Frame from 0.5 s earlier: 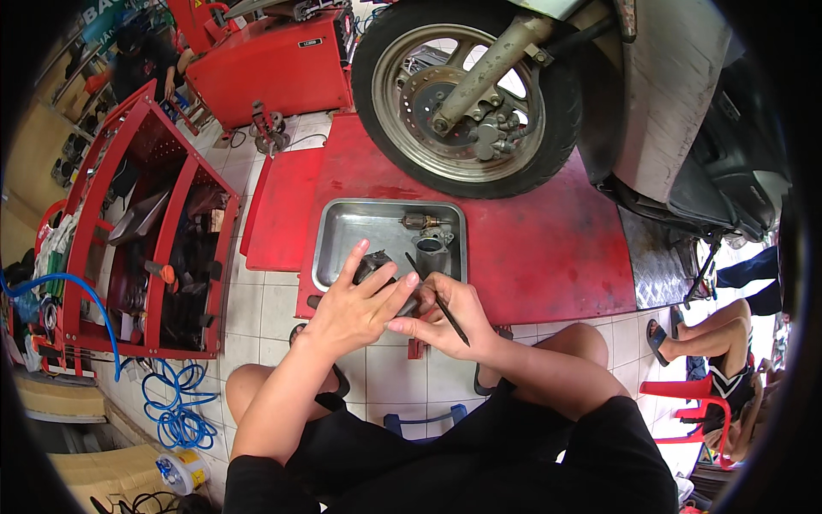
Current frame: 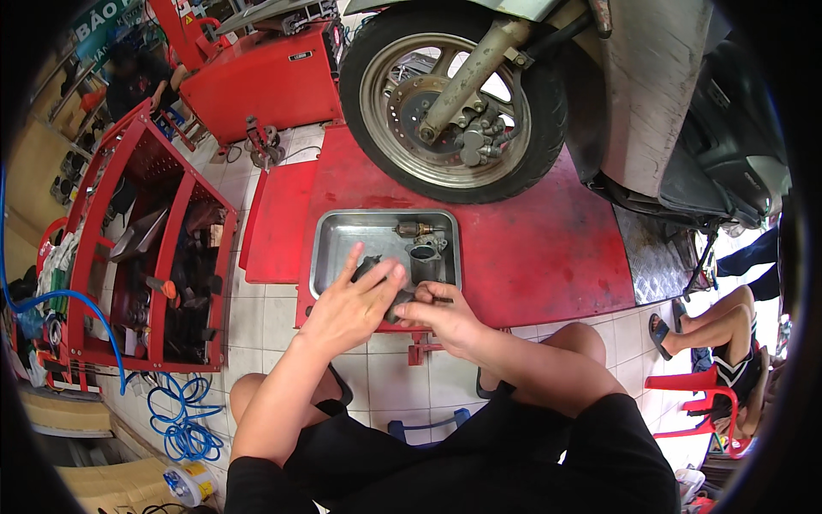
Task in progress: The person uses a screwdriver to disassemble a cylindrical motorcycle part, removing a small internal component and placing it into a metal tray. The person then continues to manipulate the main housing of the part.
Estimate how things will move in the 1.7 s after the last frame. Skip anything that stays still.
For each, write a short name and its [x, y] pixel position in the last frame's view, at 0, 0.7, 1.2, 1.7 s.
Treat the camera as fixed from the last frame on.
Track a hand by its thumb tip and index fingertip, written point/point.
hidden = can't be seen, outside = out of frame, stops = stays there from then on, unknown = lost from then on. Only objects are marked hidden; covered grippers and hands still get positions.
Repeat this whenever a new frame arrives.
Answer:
dark cylindrical motor housing: [383, 285] [367, 288] [337, 274] [330, 276]
long black screwdriver: [423, 297] [412, 285] [431, 295] [395, 282]
left hand: [382, 305]/[401, 261] [319, 252]/[363, 260] [285, 249]/[332, 247] [292, 242]/[333, 243]
right hand: [398, 308]/[428, 303] [386, 324]/[408, 308] [457, 346]/[406, 318] [424, 317]/[408, 276]

